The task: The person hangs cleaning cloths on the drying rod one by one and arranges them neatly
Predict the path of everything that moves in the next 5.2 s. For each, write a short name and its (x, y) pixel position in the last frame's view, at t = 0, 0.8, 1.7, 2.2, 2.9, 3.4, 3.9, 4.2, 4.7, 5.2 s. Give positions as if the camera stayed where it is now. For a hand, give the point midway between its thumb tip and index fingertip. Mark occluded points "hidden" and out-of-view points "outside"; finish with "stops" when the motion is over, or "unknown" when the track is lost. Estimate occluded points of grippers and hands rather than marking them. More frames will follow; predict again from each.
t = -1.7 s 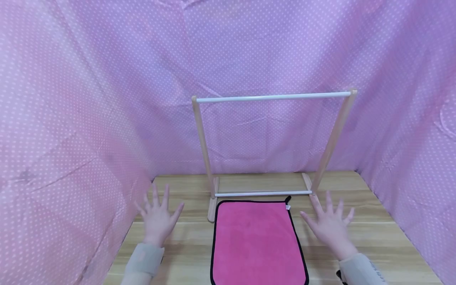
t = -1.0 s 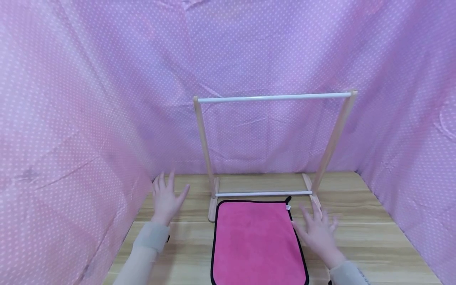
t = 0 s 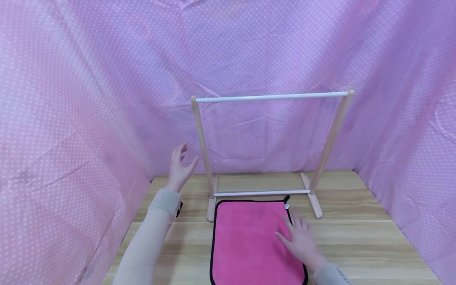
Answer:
left hand: (189, 151) (197, 134) (196, 129) stops
right hand: (278, 227) (252, 233) (243, 250) (245, 253) (246, 252) (248, 252) (252, 249) stops

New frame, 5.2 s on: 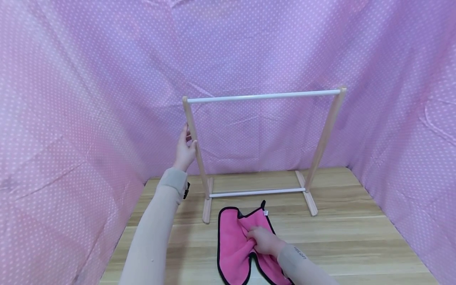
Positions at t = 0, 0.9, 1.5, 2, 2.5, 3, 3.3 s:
pink cleaning cloth with black trim: (252, 242) (249, 238) (247, 227) (249, 213) (250, 187) (247, 164) (245, 154)
right hand: (250, 248) (246, 237) (244, 227) (247, 213) (251, 186) (248, 168) (248, 161)

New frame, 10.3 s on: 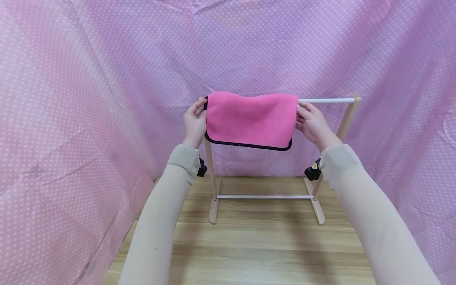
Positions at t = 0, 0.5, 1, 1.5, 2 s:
pink cleaning cloth with black trim: (252, 120) (251, 120) (256, 118) (264, 115) (265, 118)
left hand: (205, 104) (205, 106) (204, 105) (206, 102) (214, 99)
right hand: (295, 103) (291, 101) (304, 93) (321, 94) (316, 104)

